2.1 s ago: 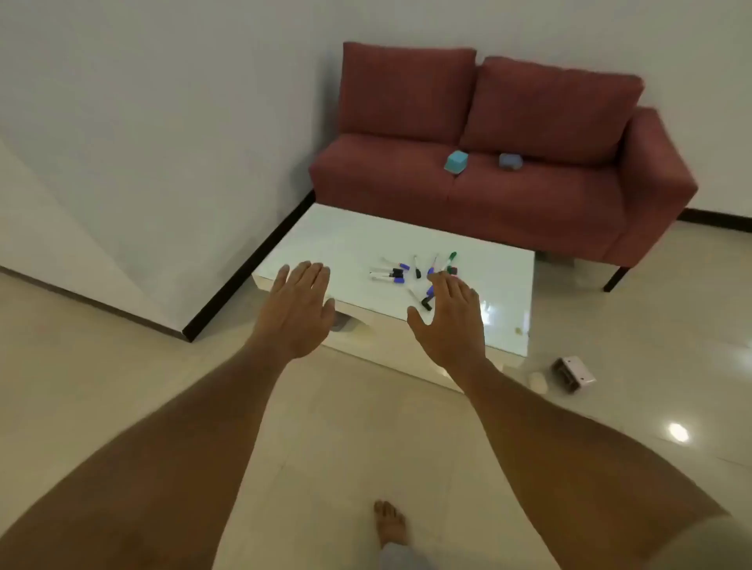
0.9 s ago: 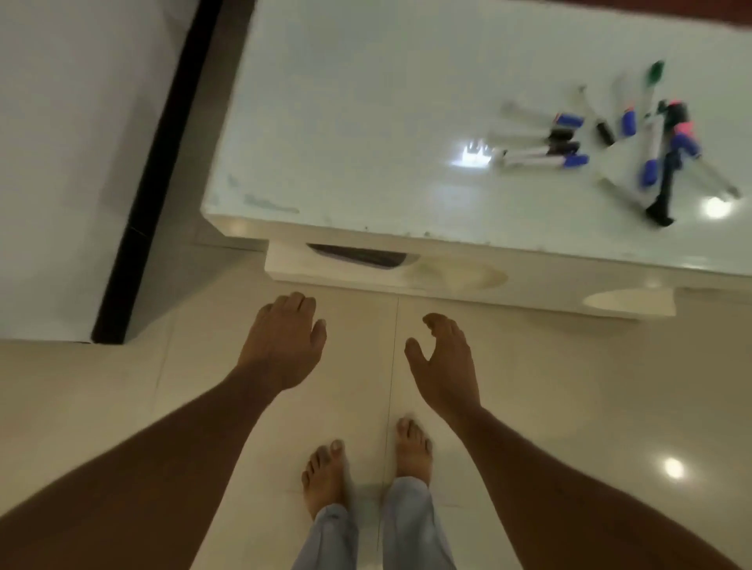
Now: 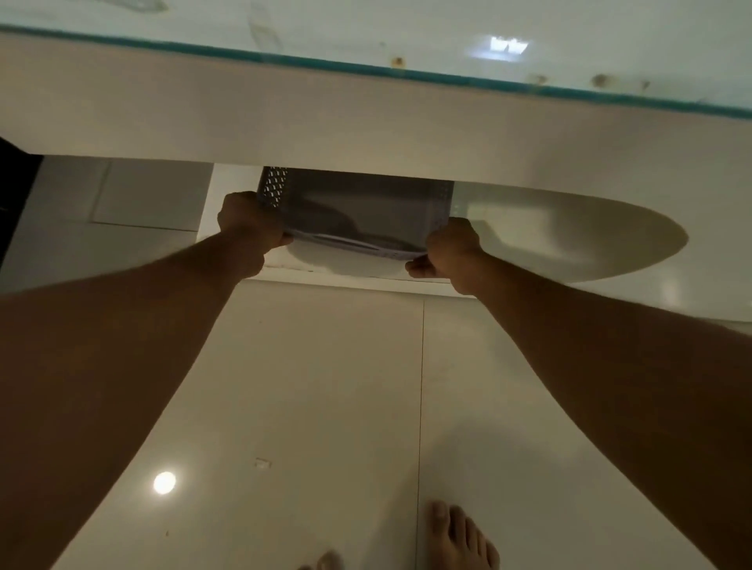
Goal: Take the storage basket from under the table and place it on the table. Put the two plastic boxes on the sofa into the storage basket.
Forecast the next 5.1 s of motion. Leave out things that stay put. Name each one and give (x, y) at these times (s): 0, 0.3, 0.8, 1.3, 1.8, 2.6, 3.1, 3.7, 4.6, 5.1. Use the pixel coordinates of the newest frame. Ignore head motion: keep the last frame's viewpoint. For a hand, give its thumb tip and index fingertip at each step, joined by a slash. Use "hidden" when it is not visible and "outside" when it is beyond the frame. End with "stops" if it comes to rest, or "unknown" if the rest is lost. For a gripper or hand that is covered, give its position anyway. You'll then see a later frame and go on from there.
gray perforated storage basket: (358, 206) (366, 241) (368, 446) (567, 565) outside outside outside stops
left hand: (292, 220)/(284, 212) (292, 324)/(283, 305) outside unknown
right hand: (428, 238)/(421, 240) (455, 322)/(446, 311) outside unknown

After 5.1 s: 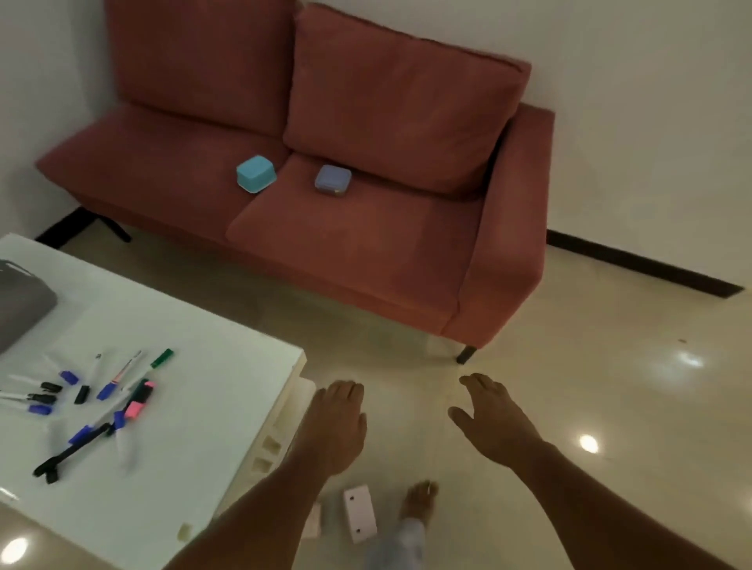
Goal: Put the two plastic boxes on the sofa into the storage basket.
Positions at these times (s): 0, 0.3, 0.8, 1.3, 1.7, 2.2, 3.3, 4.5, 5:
teal box with white lid: (256, 174) (256, 174) (256, 174) (256, 174) (261, 171) (264, 198) (325, 172) (256, 477) (53, 567)
square blue-gray box: (333, 180) (333, 180) (333, 180) (333, 180) (333, 179) (336, 189) (344, 175) (294, 385) (133, 476)
left hand: (365, 412)/(362, 389) (359, 277)/(352, 272) (315, 169)/(307, 159) (271, 154)/(265, 155) (253, 144)/(246, 148) (259, 173)/(245, 175) (318, 116)/(313, 137) (256, 486)/(232, 477) outside
right hand: (451, 403)/(463, 372) (441, 273)/(442, 253) (377, 167)/(384, 158) (331, 151)/(343, 160) (325, 167)/(338, 169) (323, 174)/(353, 181) (338, 165)/(340, 157) (291, 388)/(284, 380) (104, 484)/(119, 465)

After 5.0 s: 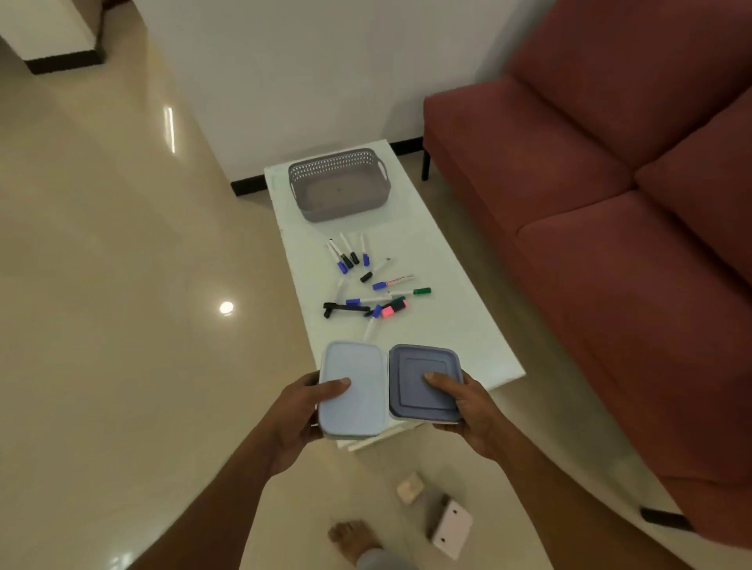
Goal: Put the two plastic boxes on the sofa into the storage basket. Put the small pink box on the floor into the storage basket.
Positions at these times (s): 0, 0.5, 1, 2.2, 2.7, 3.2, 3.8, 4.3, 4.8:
teal box with white lid: (353, 389) (233, 279) (248, 177) (353, 167) (354, 162) (360, 165) stops
square blue-gray box: (425, 382) (318, 322) (298, 224) (362, 184) (362, 179) (367, 181) (368, 183) stops
left hand: (349, 384)/(346, 375) (231, 271)/(247, 275) (249, 170)/(255, 181) (354, 160)/(353, 160) (341, 165)/(333, 166) (347, 168)/(349, 170) (345, 167)/(343, 171) (319, 198)/(322, 204) (300, 315)/(314, 314)
right hand: (426, 379)/(427, 369) (316, 315)/(326, 320) (303, 217)/(309, 225) (363, 186)/(369, 192) (341, 182)/(340, 177) (352, 185)/(357, 189) (354, 190)/(353, 187) (327, 207)/(338, 211) (306, 362)/(318, 366)

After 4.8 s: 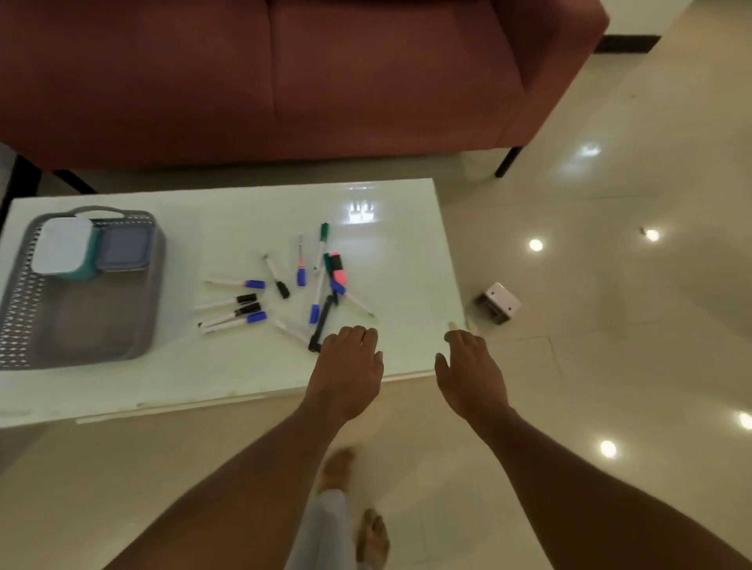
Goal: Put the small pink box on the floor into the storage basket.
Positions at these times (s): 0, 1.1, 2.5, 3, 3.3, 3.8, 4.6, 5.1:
small pink box: hidden (489, 298) (533, 276) (456, 311) (415, 306) (369, 310) (88, 295) (76, 295)
mauve divided pen holder: (498, 303) (498, 303) (538, 266) (458, 261) (402, 262) (397, 267) stops
left hand: (379, 351)/(372, 337) (499, 306)/(489, 305) (549, 255)/(525, 264) (474, 305)/(454, 298) (427, 300)/(411, 291) (371, 300)/(368, 295) (71, 289)/(81, 289) (52, 304)/(55, 295)
right hand: (443, 352)/(446, 340) (518, 299)/(516, 290) (556, 248)/(541, 253) (475, 243)/(463, 250) (407, 247)/(395, 252) (386, 249)/(378, 246) (71, 286)/(72, 279) (73, 291)/(93, 282)

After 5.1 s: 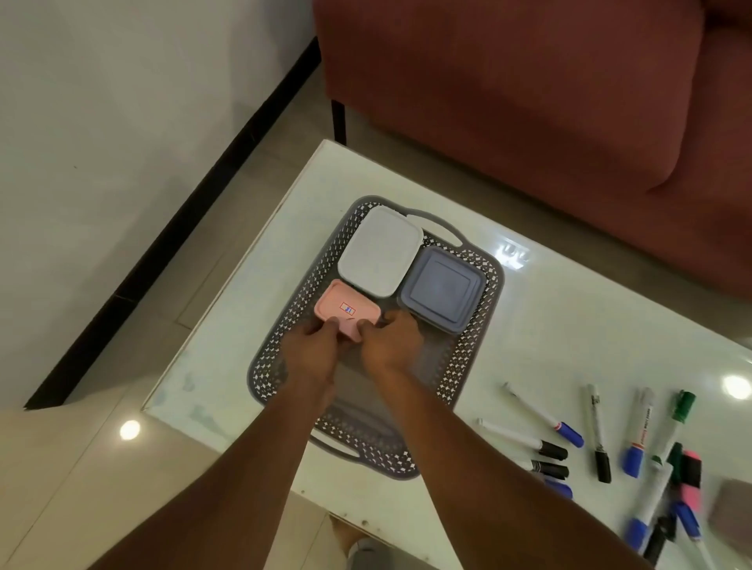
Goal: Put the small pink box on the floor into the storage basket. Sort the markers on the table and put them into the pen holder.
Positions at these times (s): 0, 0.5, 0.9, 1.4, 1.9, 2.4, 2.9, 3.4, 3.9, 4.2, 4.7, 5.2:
mauve divided pen holder: (733, 515) (733, 515) (733, 515) (733, 515) (733, 515) (733, 515) (733, 515) (736, 525) outside (747, 528) outside (736, 544)
all-black marker: (658, 541) (658, 541) (658, 541) (658, 541) outside outside outside outside outside outside outside outside
white marker with blue cap: (696, 535) (696, 535) (696, 535) (696, 535) outside outside outside stops
left hand: (337, 327)/(343, 314) (355, 357)/(362, 369) (563, 451)/(554, 458) outside/(667, 540) outside outside outside outside outside outside outside outside
right hand: (366, 322)/(383, 316) (387, 341)/(387, 333) (573, 449)/(569, 432) outside/(735, 551) outside outside outside outside outside outside outside outside

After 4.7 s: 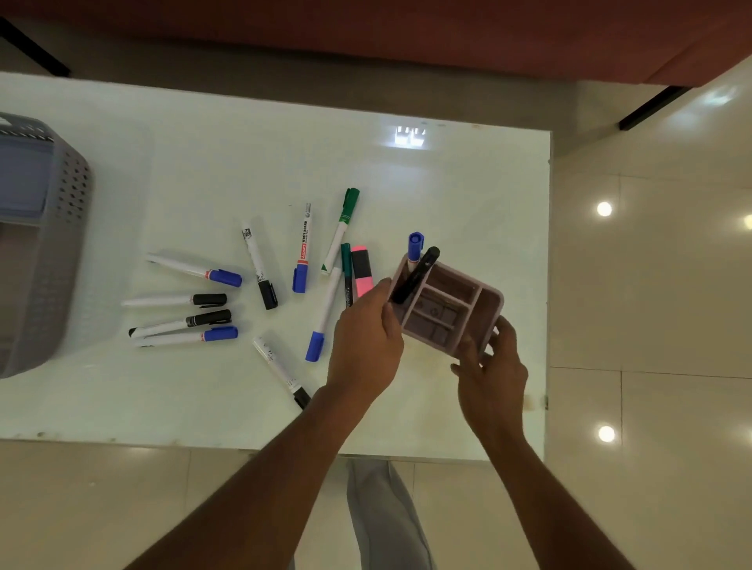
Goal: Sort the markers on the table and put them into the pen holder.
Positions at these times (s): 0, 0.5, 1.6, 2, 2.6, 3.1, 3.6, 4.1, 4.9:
mauve divided pen holder: (447, 307) (409, 314) (424, 307) (424, 314) (424, 314) (417, 318) (419, 310) (413, 319) (413, 319)
white marker with blue cap and red label: (303, 248) (303, 248) (303, 248) (303, 248) (280, 244) (392, 293) (372, 293) stops
left hand: (393, 299)/(400, 282) (376, 294)/(372, 258) (377, 286)/(367, 252) (286, 320)/(283, 304) (262, 292)/(247, 290) (365, 315)/(369, 296) (378, 316)/(366, 290) (323, 329)/(318, 310) (265, 337)/(261, 327)
right hand: (465, 331)/(485, 309) (402, 280)/(421, 240) (396, 312)/(399, 306) (313, 331)/(315, 317) (278, 277)/(286, 269) (399, 288)/(414, 264) (364, 302)/(378, 280) (352, 340)/(354, 333) (298, 378)/(299, 366)

